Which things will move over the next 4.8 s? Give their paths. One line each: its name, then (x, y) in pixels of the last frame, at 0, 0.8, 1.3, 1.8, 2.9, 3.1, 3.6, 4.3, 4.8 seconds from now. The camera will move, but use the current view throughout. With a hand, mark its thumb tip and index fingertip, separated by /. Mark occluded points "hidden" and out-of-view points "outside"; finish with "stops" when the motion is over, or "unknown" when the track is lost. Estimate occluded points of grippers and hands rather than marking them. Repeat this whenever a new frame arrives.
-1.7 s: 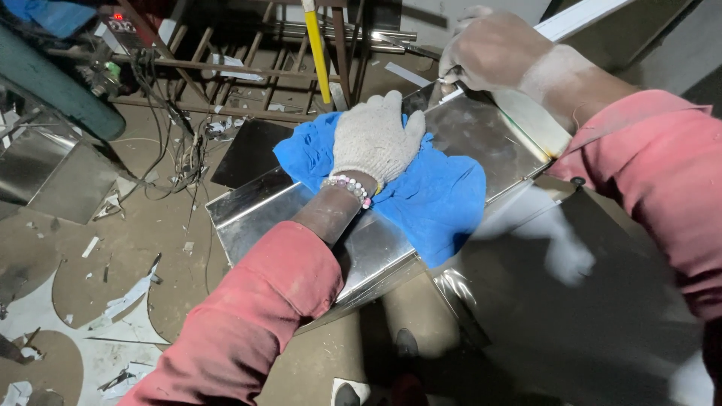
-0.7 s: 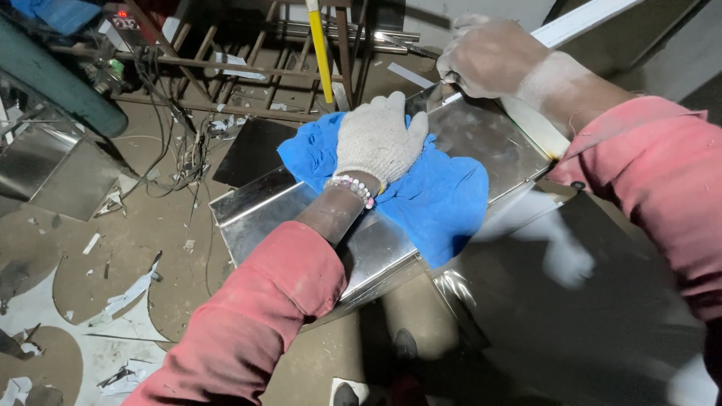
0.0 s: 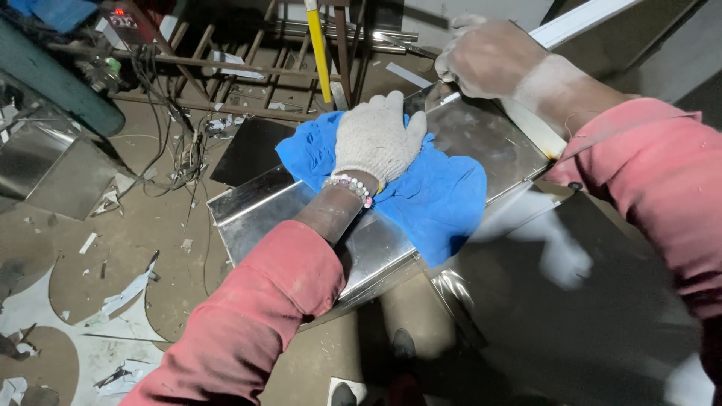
right hand: (470, 64)/(469, 82) (466, 62)/(459, 80) (451, 80)/(450, 74) (450, 87)/(465, 75) (448, 75)/(452, 70) (445, 88)/(462, 69) (446, 58)/(459, 55) (440, 72)/(453, 83) (454, 74)/(455, 73)

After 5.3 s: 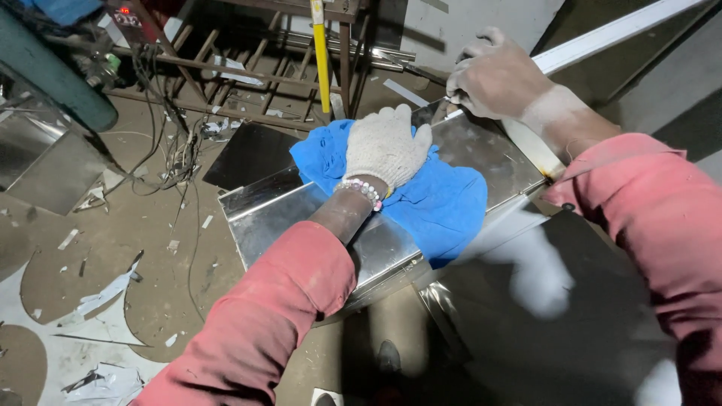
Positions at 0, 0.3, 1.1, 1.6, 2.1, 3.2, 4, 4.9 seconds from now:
right hand: (464, 92)/(459, 99) (446, 106)/(461, 93) (451, 88)/(458, 97) (442, 111)/(460, 92) (443, 102)/(461, 86) (447, 86)/(469, 67) (448, 94)/(452, 102) (471, 86)/(453, 100)

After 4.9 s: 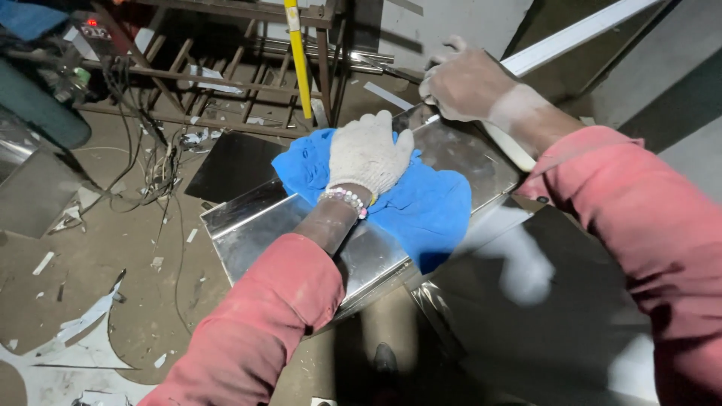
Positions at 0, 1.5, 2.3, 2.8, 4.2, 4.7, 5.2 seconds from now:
right hand: (449, 90)/(433, 104) (439, 86)/(441, 103) (430, 100)/(435, 91) (441, 56)/(440, 61) (432, 102)/(424, 110) (433, 125)/(435, 121) (444, 121)/(434, 117)

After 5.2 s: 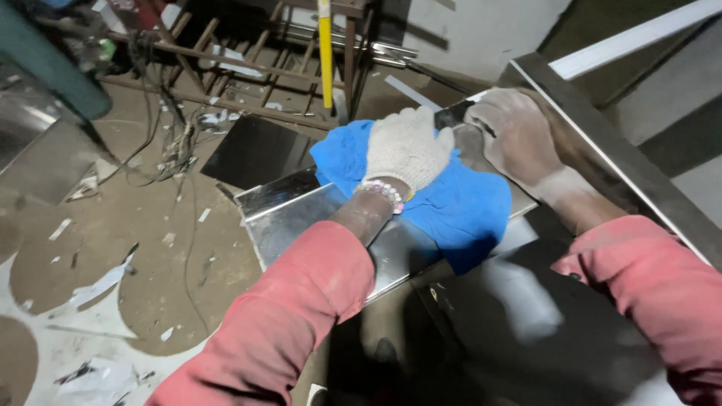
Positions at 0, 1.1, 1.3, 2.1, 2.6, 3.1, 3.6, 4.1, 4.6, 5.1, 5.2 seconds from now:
blue cloth: (429, 205) (429, 204) (430, 203) (429, 202) (429, 201) (415, 199) (415, 207) (413, 207) (407, 206) (413, 205) (414, 205)
right hand: (478, 121)/(468, 116) (476, 117)/(471, 117) (477, 116)/(473, 118) (475, 115)/(471, 117) (472, 108)/(475, 114) (444, 56)/(457, 44) (464, 106)/(492, 105) (466, 108)/(477, 99) (463, 102)/(476, 100) (463, 88)/(496, 69) (446, 69)/(487, 60)

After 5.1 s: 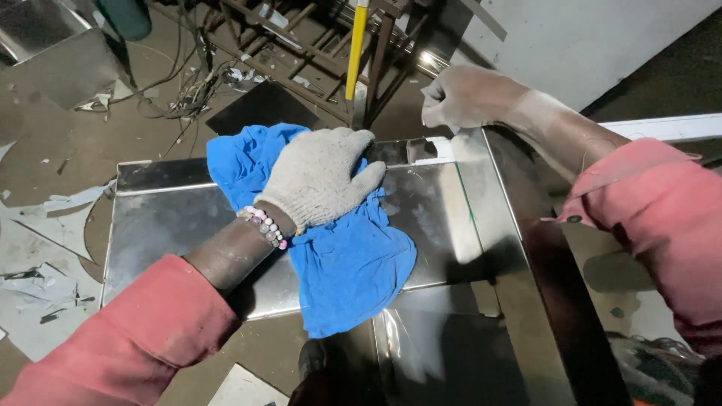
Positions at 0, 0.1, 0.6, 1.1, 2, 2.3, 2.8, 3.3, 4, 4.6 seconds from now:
left hand: (381, 162)/(357, 165) (383, 163)/(361, 163) (388, 168)/(373, 147) (389, 167)/(376, 143) (385, 165)/(372, 141) (387, 165)/(373, 145) (378, 162)/(359, 163) (378, 160)/(358, 165) (381, 162)/(368, 142) (381, 118)/(355, 141)
right hand: (427, 122)/(460, 113) (418, 95)/(459, 99) (436, 140)/(454, 143) (434, 145)/(443, 155) (433, 135)/(451, 150) (434, 136)/(450, 148) (435, 117)/(447, 146) (448, 95)/(452, 120) (429, 136)/(439, 130) (440, 66)/(429, 68)

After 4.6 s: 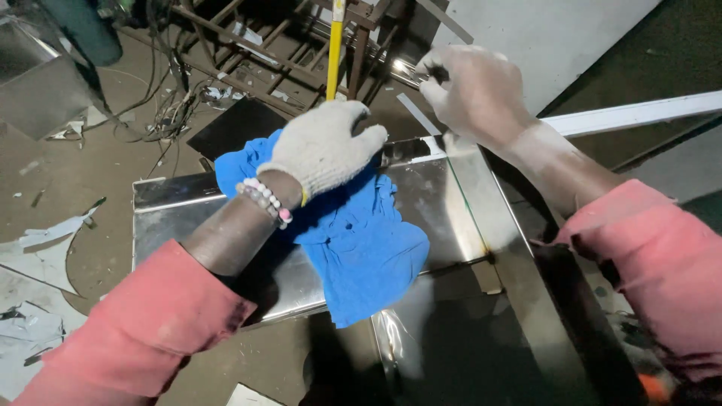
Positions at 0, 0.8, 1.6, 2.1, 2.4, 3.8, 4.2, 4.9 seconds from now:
blue cloth: (336, 226) (331, 237) (332, 235) (325, 238) (330, 235) (334, 242) stops
left hand: (383, 124)/(360, 147) (429, 131)/(416, 141) (422, 136)/(393, 151) (422, 129)/(411, 142) (425, 121)/(424, 134) (406, 112)/(395, 126) (407, 119)/(393, 131) (404, 127)/(394, 138)
right hand: (429, 75)/(419, 77) (346, 269)/(351, 212) (358, 274)/(349, 209) (356, 276)/(349, 210) (364, 267)/(354, 206) (424, 150)/(442, 150) (421, 150)/(442, 153) (424, 138)/(443, 142)

